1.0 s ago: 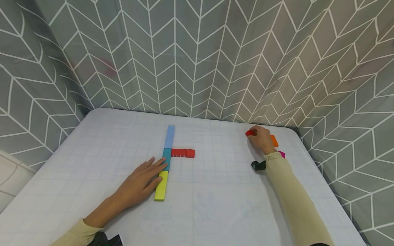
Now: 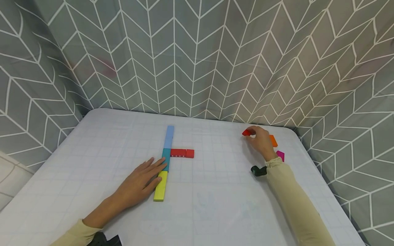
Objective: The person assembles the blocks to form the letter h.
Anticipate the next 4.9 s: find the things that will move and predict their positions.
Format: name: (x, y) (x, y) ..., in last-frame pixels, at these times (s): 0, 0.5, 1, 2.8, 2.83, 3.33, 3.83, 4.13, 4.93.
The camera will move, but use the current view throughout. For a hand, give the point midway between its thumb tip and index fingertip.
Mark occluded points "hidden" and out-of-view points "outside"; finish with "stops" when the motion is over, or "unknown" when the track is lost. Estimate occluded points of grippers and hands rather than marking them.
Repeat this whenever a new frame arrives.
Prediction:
small red square block: (246, 133) (244, 134) (241, 135) (226, 142) (226, 142) (220, 144) (215, 145) (213, 147) (207, 149)
right hand: (247, 134) (245, 134) (241, 136) (225, 144) (225, 144) (220, 145) (214, 147) (211, 148) (205, 150)

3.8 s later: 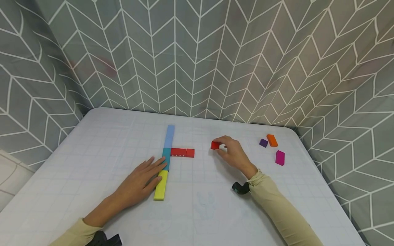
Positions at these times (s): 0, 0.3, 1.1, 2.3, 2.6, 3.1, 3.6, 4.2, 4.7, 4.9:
small red square block: (215, 145) (213, 146) (207, 148) (199, 152) stops
right hand: (214, 147) (212, 147) (206, 150) (198, 153) (197, 153) (197, 153) (206, 150) (229, 145) (239, 142) (243, 141)

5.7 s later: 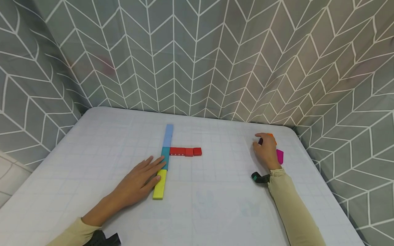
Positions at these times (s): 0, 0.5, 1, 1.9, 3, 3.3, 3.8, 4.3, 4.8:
small purple square block: (261, 141) (262, 142) (261, 142) (263, 143) (261, 142) (260, 142) (259, 142) (257, 141) (251, 141)

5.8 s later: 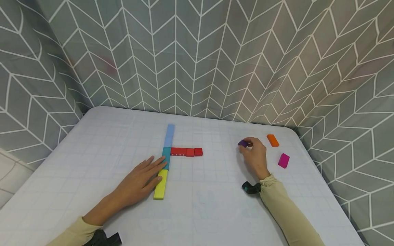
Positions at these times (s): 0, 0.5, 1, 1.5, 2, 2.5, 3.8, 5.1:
small purple square block: (243, 143) (241, 144) (235, 144) (228, 145) (222, 146) (216, 147) (206, 150) (206, 152)
right hand: (242, 144) (239, 144) (234, 145) (227, 146) (221, 147) (215, 149) (204, 152) (203, 153)

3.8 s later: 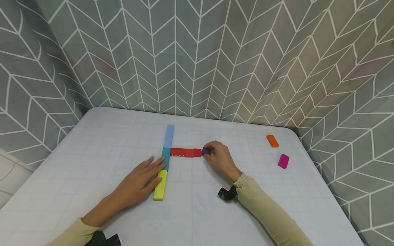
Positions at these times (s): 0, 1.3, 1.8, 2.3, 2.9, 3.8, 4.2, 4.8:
right hand: (204, 153) (203, 154) (203, 154) (203, 154) (216, 151) (243, 149) (246, 148) (254, 145)

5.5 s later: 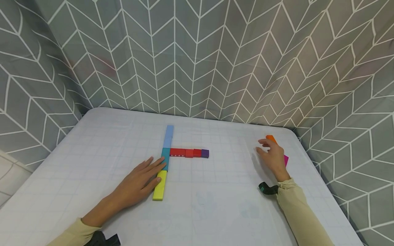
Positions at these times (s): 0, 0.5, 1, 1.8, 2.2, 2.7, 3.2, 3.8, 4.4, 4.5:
small purple square block: (205, 154) (205, 154) (205, 154) (205, 154) (205, 153) (209, 155) (203, 160) (199, 163) stops
right hand: (259, 145) (264, 144) (252, 146) (209, 153) (205, 155) (209, 157) (204, 162) (199, 165) stops

